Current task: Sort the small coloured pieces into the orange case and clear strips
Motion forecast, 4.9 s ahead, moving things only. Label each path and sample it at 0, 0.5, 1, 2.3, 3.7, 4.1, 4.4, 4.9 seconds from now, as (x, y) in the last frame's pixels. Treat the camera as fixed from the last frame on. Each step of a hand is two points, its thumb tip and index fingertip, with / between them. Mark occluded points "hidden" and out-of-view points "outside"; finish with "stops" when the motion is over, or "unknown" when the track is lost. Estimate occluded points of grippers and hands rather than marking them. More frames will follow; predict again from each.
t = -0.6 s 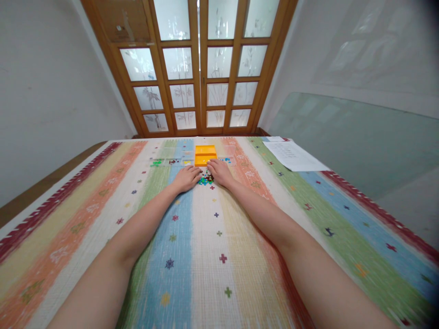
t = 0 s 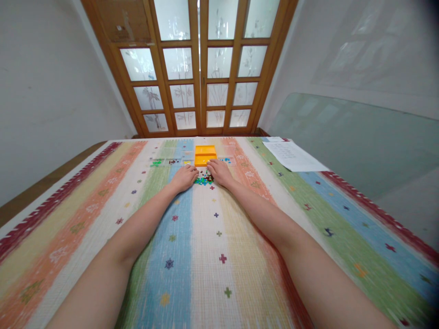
small green piece: hidden hidden (196, 172) (186, 165) (154, 160) hidden hidden hidden
left hand: (199, 175)/(199, 177) (199, 174)/(201, 176) (196, 171)/(199, 173) (184, 167)/(187, 168) (152, 158)/(151, 159) (150, 160)/(149, 157) (152, 159)/(151, 156) (179, 166)/(182, 165)

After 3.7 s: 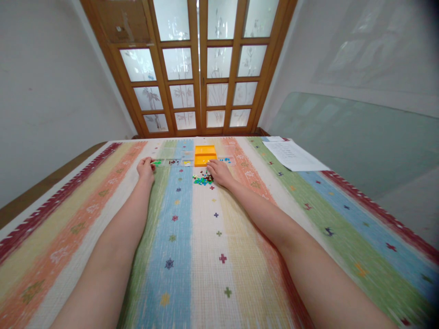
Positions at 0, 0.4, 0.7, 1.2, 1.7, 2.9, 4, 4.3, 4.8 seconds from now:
small green piece: hidden hidden hidden hidden (194, 177) (169, 160) (157, 160) hidden hidden
left hand: (152, 158)/(151, 160) (150, 160)/(149, 157) (152, 159)/(152, 156) (179, 166)/(182, 165) (194, 178)/(193, 178) (169, 162)/(169, 160) (160, 159)/(158, 155) (163, 162)/(164, 159) (195, 175)/(197, 175)

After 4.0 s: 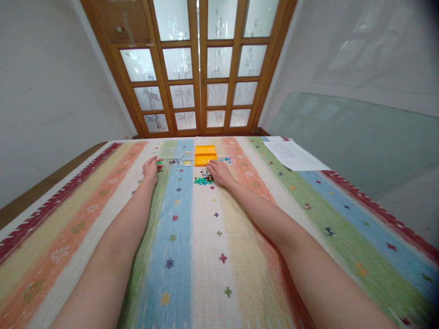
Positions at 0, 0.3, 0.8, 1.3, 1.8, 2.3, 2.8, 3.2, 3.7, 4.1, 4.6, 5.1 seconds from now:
small blue piece: hidden hidden hidden hidden (195, 170) (198, 168) (200, 169) (212, 163) (218, 160) hidden hidden hidden
small dark piece: hidden hidden hidden hidden hidden hidden hidden hidden hidden (198, 176) (196, 174) (173, 162)
left hand: (160, 159)/(158, 155) (163, 162)/(164, 159) (195, 175)/(197, 175) (194, 176)/(194, 177) (194, 173)/(195, 173) (200, 173)/(197, 170) (200, 173)/(198, 171) (194, 177)/(196, 177) (194, 178)/(198, 178) (194, 180)/(198, 179) (194, 177)/(196, 177) (173, 163)/(173, 160)
right hand: (208, 167)/(206, 167) (208, 167)/(206, 167) (208, 167)/(206, 167) (208, 167)/(206, 166) (206, 168)/(204, 168) (203, 173)/(201, 172) (203, 173)/(202, 175) (213, 164)/(212, 165) (219, 161)/(217, 162) (219, 162)/(217, 162) (217, 162)/(216, 163) (212, 166)/(212, 169)

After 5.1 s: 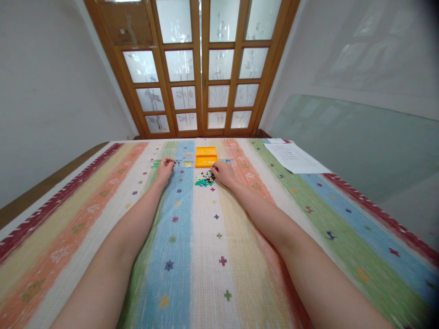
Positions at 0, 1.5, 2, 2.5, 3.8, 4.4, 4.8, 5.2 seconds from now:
small coloured piece: hidden (205, 174) (221, 161) (221, 162) hidden hidden hidden hidden
left hand: (173, 164)/(173, 161) (196, 175)/(199, 175) (199, 178)/(204, 175) (202, 179)/(207, 177) (203, 182)/(208, 178) (202, 178)/(205, 177) stops
right hand: (212, 168)/(212, 171) (208, 177)/(206, 177) (224, 162)/(222, 162) (224, 162)/(223, 164) (215, 168)/(215, 171) stops

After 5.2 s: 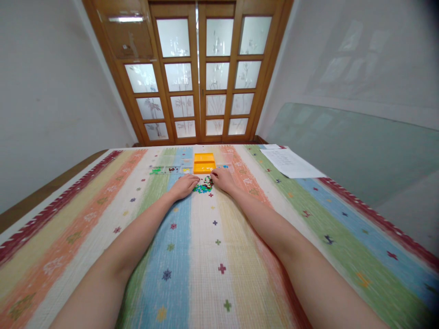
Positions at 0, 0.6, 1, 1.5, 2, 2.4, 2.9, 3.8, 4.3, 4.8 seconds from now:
small dark piece: hidden hidden (198, 180) (195, 175) (195, 175) (184, 170) (168, 168) hidden hidden hidden
left hand: (198, 182)/(202, 182) (199, 183)/(203, 183) (199, 182)/(203, 181) (194, 178)/(197, 176) (193, 177)/(196, 176) (183, 171)/(185, 170) (167, 169)/(169, 165) (194, 184)/(197, 184) (193, 184)/(194, 185) (189, 182)/(189, 184)
right hand: (212, 175)/(213, 178) (212, 175)/(212, 178) (212, 175)/(212, 178) (211, 175)/(212, 178) (211, 175)/(212, 179) (212, 175)/(212, 179) (211, 175)/(212, 179) (210, 176)/(211, 178) (210, 177)/(210, 179) (195, 190)/(192, 186)

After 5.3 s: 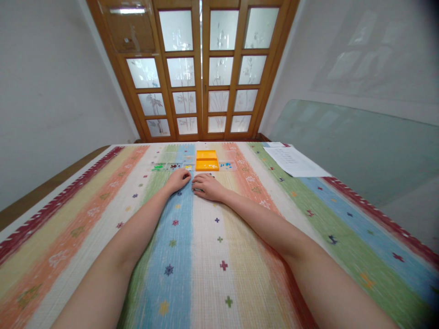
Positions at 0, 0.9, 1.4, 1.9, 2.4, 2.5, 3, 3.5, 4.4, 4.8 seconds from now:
left hand: (191, 178)/(191, 180) (190, 178)/(190, 180) (190, 177)/(190, 179) (190, 177)/(190, 179) (190, 177)/(190, 180) (190, 177)/(190, 179) (190, 178)/(191, 179) (190, 177)/(190, 179) (193, 179)/(194, 180) (197, 181)/(200, 181)
right hand: (195, 192)/(192, 191) (212, 172)/(209, 172) (216, 165)/(215, 161) (207, 173)/(203, 173) (196, 187)/(193, 187) (195, 188)/(193, 187) (196, 188)/(193, 188) (201, 177)/(196, 176) (216, 169)/(212, 161) (215, 169)/(211, 165)

